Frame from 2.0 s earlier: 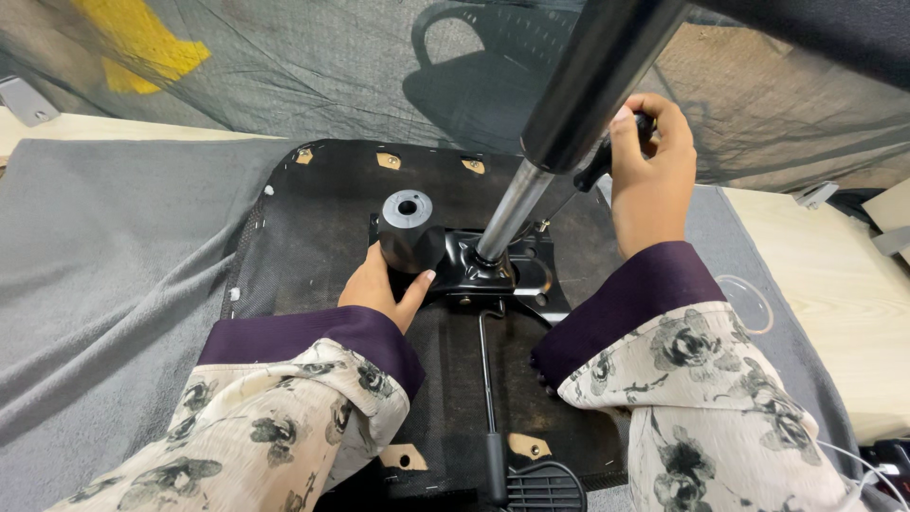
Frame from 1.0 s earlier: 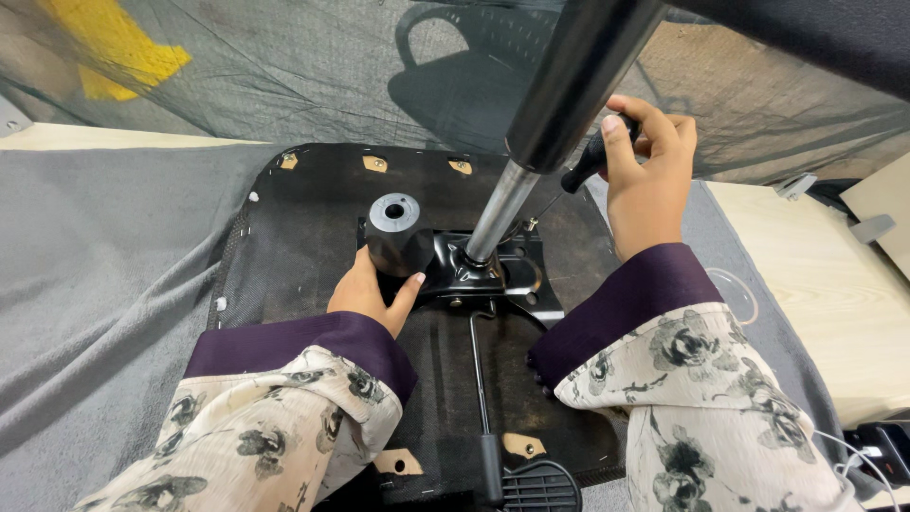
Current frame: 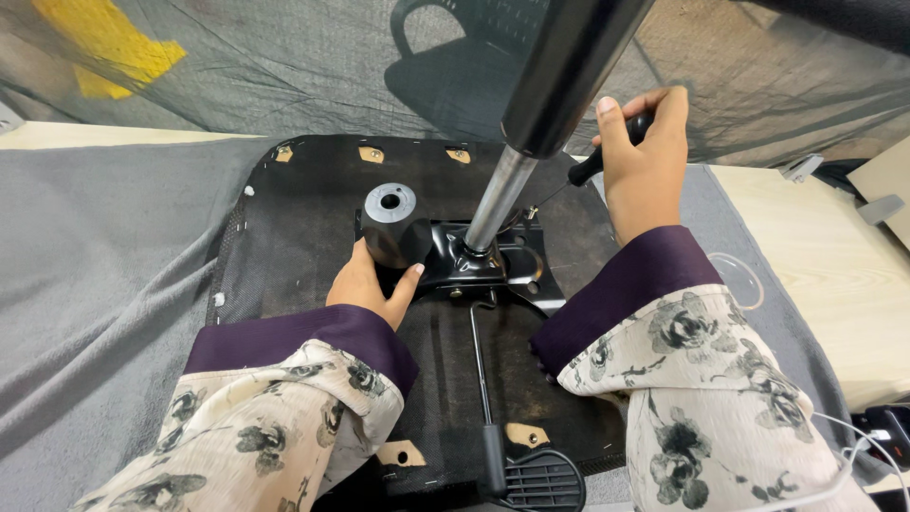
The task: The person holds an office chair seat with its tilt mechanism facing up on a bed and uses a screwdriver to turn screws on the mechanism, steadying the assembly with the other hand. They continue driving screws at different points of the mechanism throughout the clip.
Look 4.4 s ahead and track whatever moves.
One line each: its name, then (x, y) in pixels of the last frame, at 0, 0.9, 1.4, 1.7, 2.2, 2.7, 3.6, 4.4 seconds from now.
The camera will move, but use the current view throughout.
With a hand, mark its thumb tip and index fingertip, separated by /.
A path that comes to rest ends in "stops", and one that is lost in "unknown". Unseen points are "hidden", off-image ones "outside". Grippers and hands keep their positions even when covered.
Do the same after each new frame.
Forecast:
black-handled screwdriver: (587, 168) (583, 163) (579, 163) (578, 159) (564, 173) (612, 157) (596, 169) (582, 143)
right hand: (607, 101)/(631, 117) (610, 96)/(634, 108) (590, 107)/(637, 114) (592, 103)/(617, 104) (578, 137)/(592, 130) (662, 90)/(656, 110) (637, 102)/(630, 124) (597, 90)/(618, 76)

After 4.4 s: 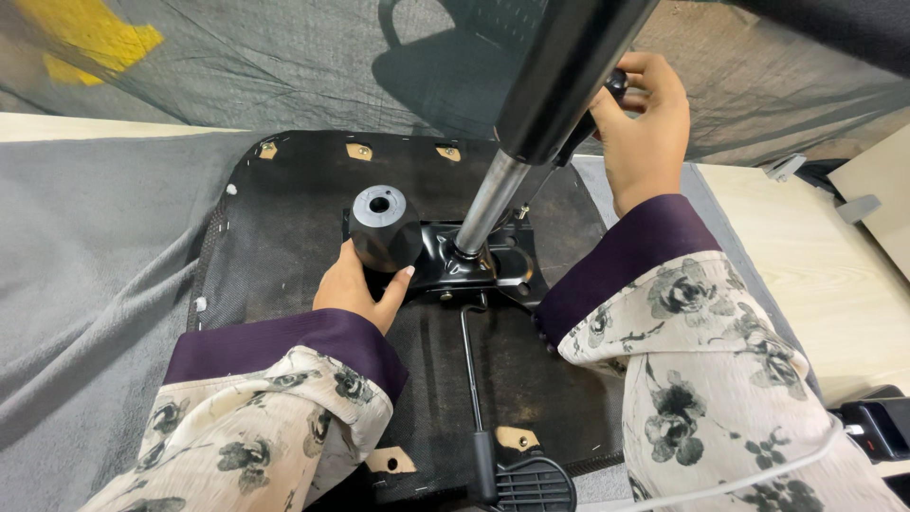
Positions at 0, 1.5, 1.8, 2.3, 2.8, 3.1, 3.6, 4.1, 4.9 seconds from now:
black-handled screwdriver: (573, 142) (572, 156) (577, 159) (570, 153) (560, 149) (563, 155) (566, 155) (565, 149) (569, 168)
left hand: (407, 269)/(372, 248) (407, 269)/(369, 248) (412, 270)/(374, 245) (407, 270)/(371, 247) (418, 271)/(372, 245) (439, 285)/(366, 218) (435, 287)/(378, 235) (434, 288)/(383, 239) (434, 290)/(385, 242)
right hand: (588, 88)/(609, 75) (598, 98)/(617, 88) (608, 103)/(643, 82) (585, 113)/(617, 85) (571, 117)/(580, 80) (580, 109)/(586, 104) (583, 111)/(593, 88) (593, 101)/(586, 88) (596, 109)/(602, 111)

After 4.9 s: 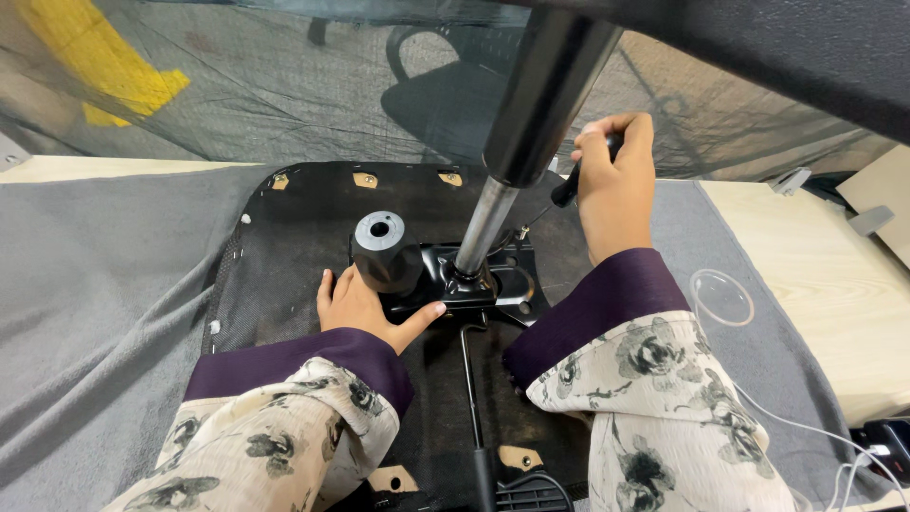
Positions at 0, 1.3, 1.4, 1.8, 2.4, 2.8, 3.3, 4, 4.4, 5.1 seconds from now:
black-handled screwdriver: (567, 189) (568, 181) (569, 180) (569, 176) (568, 184) (570, 188) (561, 189) (615, 172) (597, 181) (588, 184)
right hand: (591, 132)/(597, 135) (598, 121)/(613, 129) (604, 120)/(609, 128) (605, 121)/(598, 101) (600, 114)/(591, 128) (597, 143)/(597, 120) (584, 148)/(618, 137) (676, 117)/(699, 118) (636, 129)/(663, 132) (620, 131)/(651, 131)

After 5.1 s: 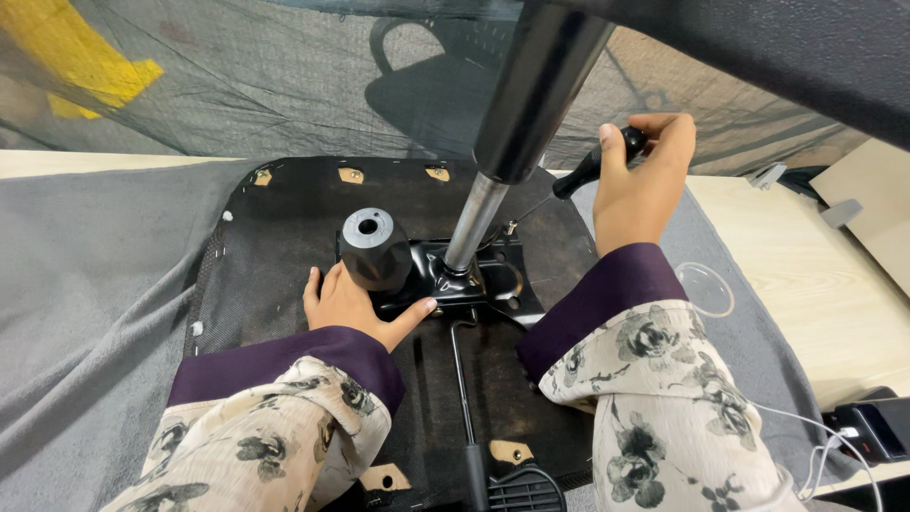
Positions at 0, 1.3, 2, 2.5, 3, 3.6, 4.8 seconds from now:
black-handled screwdriver: (574, 179) (556, 174) (559, 184) (560, 184) (558, 170) stops
right hand: (606, 127)/(636, 127) (570, 102)/(588, 117) (576, 130)/(609, 129) (571, 139)/(615, 132) (575, 140)/(605, 90) (578, 123)/(583, 97) (599, 127)/(611, 80)

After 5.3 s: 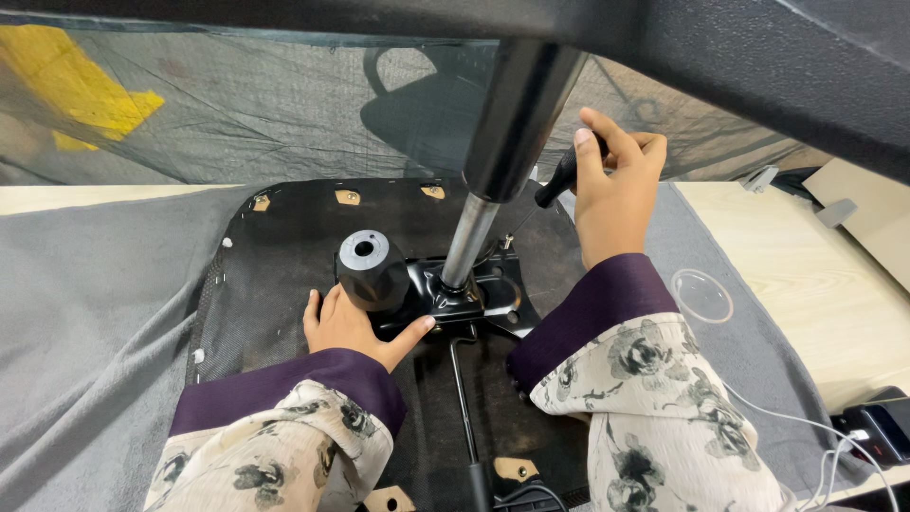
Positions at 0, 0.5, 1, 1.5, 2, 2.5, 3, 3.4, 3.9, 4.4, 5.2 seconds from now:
right hand: (580, 136)/(579, 121) (591, 138)/(573, 119) (582, 135)/(576, 106) (564, 114)/(569, 109) (587, 120)/(580, 102) (566, 128)/(598, 137) (593, 103)/(573, 108) (578, 107)/(592, 126) (585, 110)/(567, 110) (598, 104)/(581, 125) (588, 114)/(590, 120)

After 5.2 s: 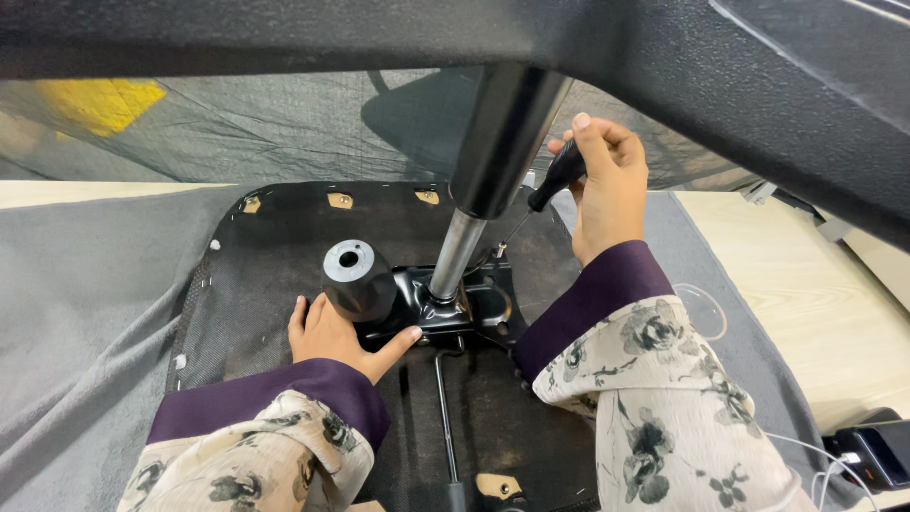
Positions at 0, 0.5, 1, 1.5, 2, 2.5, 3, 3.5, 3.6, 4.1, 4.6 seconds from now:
right hand: (586, 123)/(588, 129) (615, 130)/(591, 141) (602, 124)/(586, 124) (596, 122)/(582, 146) (582, 121)/(599, 141) (589, 127)/(574, 125) (577, 118)/(564, 152) (599, 117)/(603, 146) (596, 121)/(602, 154) (604, 123)/(587, 128) (602, 111)/(590, 137)

